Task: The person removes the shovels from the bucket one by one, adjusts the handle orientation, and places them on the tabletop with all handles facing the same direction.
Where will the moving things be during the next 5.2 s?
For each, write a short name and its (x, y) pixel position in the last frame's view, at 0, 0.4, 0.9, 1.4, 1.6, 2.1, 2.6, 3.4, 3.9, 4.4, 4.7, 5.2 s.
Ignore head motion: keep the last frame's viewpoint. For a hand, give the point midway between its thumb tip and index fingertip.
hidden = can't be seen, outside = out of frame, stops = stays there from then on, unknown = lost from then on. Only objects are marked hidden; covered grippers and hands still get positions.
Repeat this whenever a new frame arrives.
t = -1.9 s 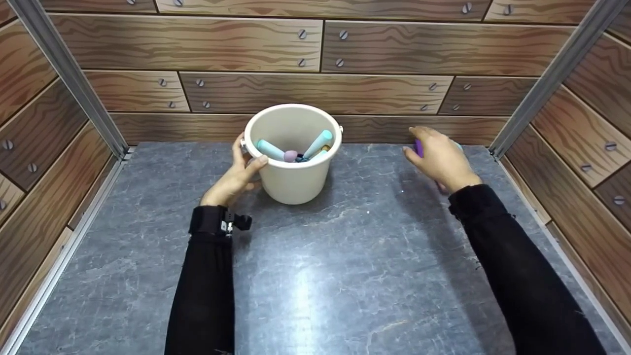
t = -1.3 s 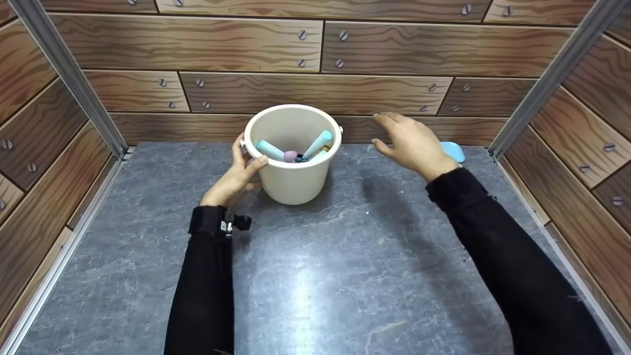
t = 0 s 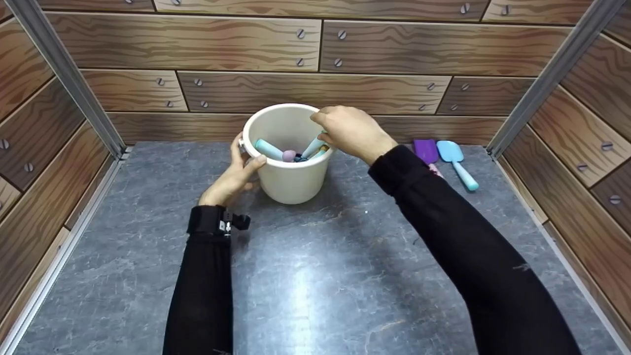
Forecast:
light blue toy shovel: (312, 149) (310, 150) (309, 151) (309, 150) (309, 150) (311, 149) (313, 148) (313, 144) (312, 139) (315, 127) (318, 121) (334, 102)
right hand: (327, 137) (327, 145) (326, 149) (331, 151) (330, 152) (331, 150) (335, 148) (334, 139) (336, 134) (337, 127) (343, 122) (362, 99)

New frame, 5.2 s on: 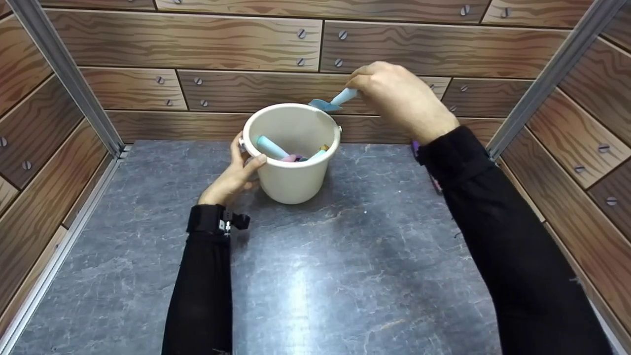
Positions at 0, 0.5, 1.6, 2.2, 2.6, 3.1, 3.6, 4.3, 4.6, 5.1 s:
light blue toy shovel: (334, 103) (354, 101) (381, 123) (395, 135) (401, 141) (406, 149) (409, 154) (408, 159) stops
right hand: (363, 100) (379, 100) (405, 123) (416, 139) (421, 143) (428, 150) (431, 158) (429, 180) (425, 185) (418, 191)

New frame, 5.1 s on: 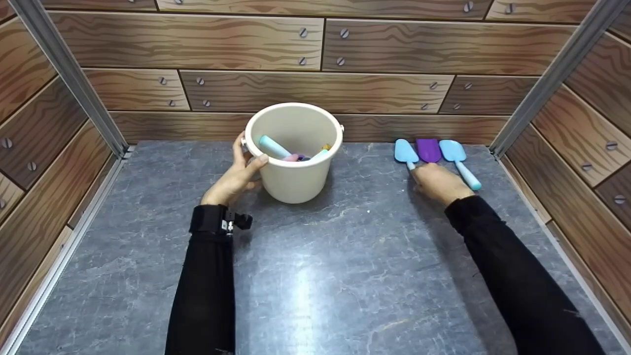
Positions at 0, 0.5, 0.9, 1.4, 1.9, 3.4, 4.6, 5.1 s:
right hand: (422, 190) (419, 193) (410, 173) (392, 151) (365, 138) (305, 171) (306, 181) (306, 173)

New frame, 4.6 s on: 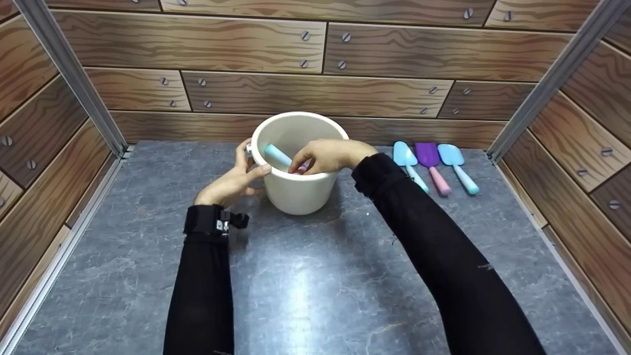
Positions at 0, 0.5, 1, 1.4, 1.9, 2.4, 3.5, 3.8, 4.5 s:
purple toy shovel with pink handle: (302, 169) (297, 167) (305, 154) (308, 150) (309, 147) (313, 140) (337, 113) (351, 104) (380, 97)
right hand: (306, 183) (307, 175) (313, 157) (316, 151) (318, 145) (321, 134) (348, 107) (365, 98) (397, 91)

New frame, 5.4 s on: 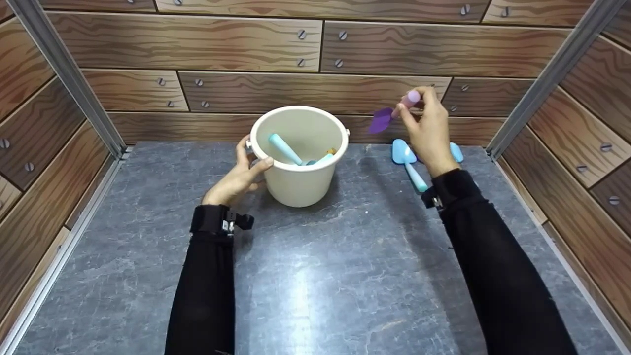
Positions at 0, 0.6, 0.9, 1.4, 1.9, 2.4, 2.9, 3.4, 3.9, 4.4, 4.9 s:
purple toy shovel with pink handle: (392, 113) (394, 127) (392, 135) (391, 142) (391, 148) (387, 157) stops
right hand: (411, 108) (410, 123) (408, 130) (404, 138) (405, 142) (398, 150) (392, 163) (392, 174) (387, 183) (386, 190) (384, 168)

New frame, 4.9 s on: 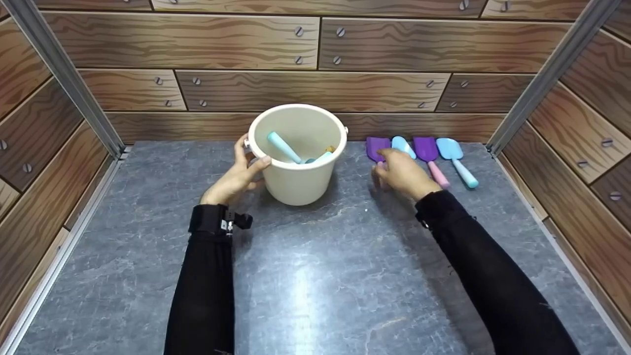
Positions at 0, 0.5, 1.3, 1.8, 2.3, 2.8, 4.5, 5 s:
right hand: (383, 165) (371, 142) (336, 128) (313, 141) (302, 155) (307, 169) (305, 169) (312, 167)

